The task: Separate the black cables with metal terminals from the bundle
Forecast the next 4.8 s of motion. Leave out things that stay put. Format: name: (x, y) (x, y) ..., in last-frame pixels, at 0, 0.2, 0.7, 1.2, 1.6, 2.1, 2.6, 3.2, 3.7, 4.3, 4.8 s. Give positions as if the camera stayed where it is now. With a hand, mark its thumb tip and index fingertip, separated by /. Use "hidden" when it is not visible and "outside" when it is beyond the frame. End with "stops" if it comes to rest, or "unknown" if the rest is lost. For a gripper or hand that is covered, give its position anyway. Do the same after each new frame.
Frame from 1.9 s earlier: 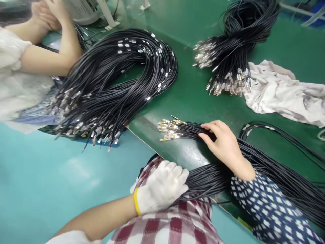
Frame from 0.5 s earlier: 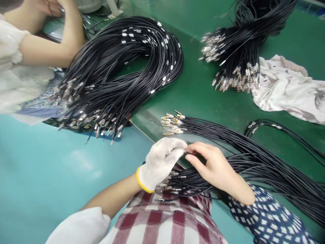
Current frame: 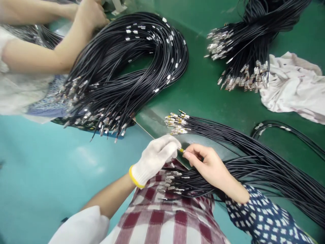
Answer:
black cable with metal terminal: (183, 151) (183, 151) (182, 149) (182, 148) (183, 147) (186, 146) (187, 144) stops
left hand: (175, 142)/(179, 147) (176, 146)/(178, 155) (177, 144)/(178, 154) (180, 144)/(177, 154) (189, 140)/(193, 137) (187, 138)/(202, 147) (186, 139)/(182, 151) (187, 137)/(189, 154) (189, 138)/(186, 150) (190, 137)/(186, 150) (189, 137)/(191, 149)
right hand: (184, 152)/(187, 161) (184, 153)/(185, 160) (184, 149)/(185, 156) (182, 149)/(186, 158) (184, 148)/(181, 159) (187, 144)/(187, 158) (186, 143)/(188, 157) (188, 143)/(185, 153) (187, 144)/(187, 156) (188, 145)/(184, 152) (189, 147)/(183, 151)

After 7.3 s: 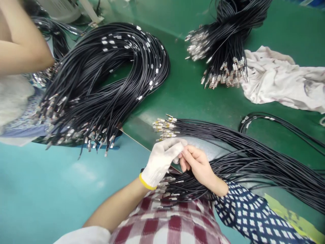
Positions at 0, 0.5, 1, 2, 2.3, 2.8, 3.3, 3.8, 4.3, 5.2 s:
left hand: (183, 144)/(186, 145) (183, 142)/(187, 145) (184, 141)/(188, 144) (182, 139)/(185, 142) (178, 138)/(183, 144) (180, 135)/(185, 138) (183, 135)/(187, 138) (183, 134)/(188, 136) (183, 136)/(188, 139) (183, 133)/(180, 145)
right hand: (182, 149)/(179, 159) (182, 148)/(179, 158) (183, 149)/(180, 158) (183, 151)/(180, 161) (177, 148)/(180, 154) (179, 146)/(177, 152) stops

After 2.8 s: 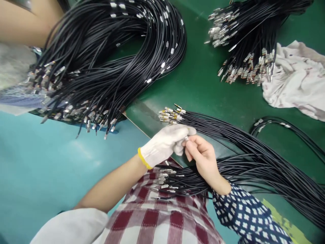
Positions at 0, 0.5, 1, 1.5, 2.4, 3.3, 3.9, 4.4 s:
black cable with metal terminal: hidden hidden hidden hidden hidden hidden (188, 144) (177, 150)
left hand: (191, 129)/(194, 133) (195, 129)/(197, 133) (195, 128)/(198, 132) (194, 131)/(197, 135) (194, 127)/(188, 140) (180, 163)/(185, 164) (164, 130)/(168, 135) (174, 142)/(171, 151)
right hand: (187, 141)/(184, 146) (189, 141)/(187, 148) (189, 140)/(186, 147) (190, 142)/(184, 150) (191, 140)/(185, 147) (202, 130)/(202, 130) (202, 150)/(206, 151) (177, 153)/(176, 163)

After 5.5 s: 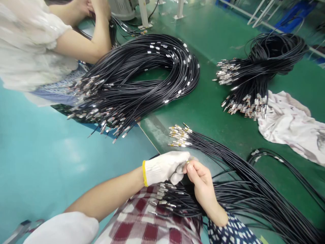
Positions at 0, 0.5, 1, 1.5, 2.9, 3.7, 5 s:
black cable with metal terminal: (187, 163) (187, 161) (187, 162) (182, 172) (181, 173) hidden hidden
black cable with metal terminal: hidden hidden hidden hidden hidden (193, 149) (190, 166)
left hand: (193, 159)/(184, 168) (191, 154)/(182, 165) (192, 154)/(183, 166) (199, 140)/(207, 150) (207, 140)/(222, 169) (178, 149)/(181, 151) (190, 158)/(183, 169)
right hand: (188, 164)/(185, 175) (189, 163)/(184, 172) (188, 162)/(184, 171) (184, 173)/(181, 187) (181, 170)/(180, 183) (198, 161)/(197, 157) (191, 168)/(189, 171)

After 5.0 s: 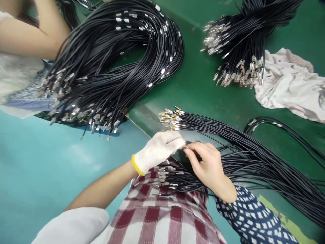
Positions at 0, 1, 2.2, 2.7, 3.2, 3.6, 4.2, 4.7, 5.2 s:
black cable with metal terminal: hidden hidden hidden hidden hidden hidden (183, 125) (187, 141) (181, 147)
left hand: (183, 139)/(177, 150) (182, 140)/(179, 151) (189, 134)/(187, 148) (190, 135)/(190, 151) (188, 137)/(195, 148) (187, 172)/(183, 172) (186, 168)/(185, 167) (173, 137)/(172, 145) (174, 143)/(173, 151)
right hand: (186, 149)/(185, 151) (183, 146)/(183, 158) (186, 142)/(183, 150) (187, 141)/(184, 152) (187, 144)/(180, 152) (194, 128)/(195, 127) (186, 128)/(187, 130) (192, 141)/(190, 144) (183, 147)/(183, 156)

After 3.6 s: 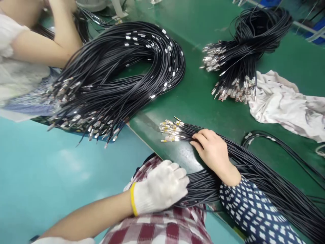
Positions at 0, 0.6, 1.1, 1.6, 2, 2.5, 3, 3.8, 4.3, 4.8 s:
black cable with metal terminal: hidden (183, 136) (186, 153) (181, 159) (180, 160) (181, 156) (183, 155) (184, 153) (180, 157) hidden
left hand: (186, 186)/(181, 186) (185, 181)/(184, 180) (173, 148)/(172, 156) (174, 155)/(173, 163) (174, 157)/(172, 166) (181, 147)/(182, 154) (182, 145)/(198, 153) (185, 145)/(195, 158) (179, 150)/(186, 151) (181, 175)/(180, 177)
right hand: (193, 140)/(194, 138) (186, 140)/(187, 141) (191, 154)/(190, 157) (183, 159)/(182, 169) (182, 161)/(179, 168) (182, 158)/(183, 169) (183, 156)/(182, 164) (183, 153)/(182, 164) (179, 164)/(173, 165) (189, 140)/(191, 141)

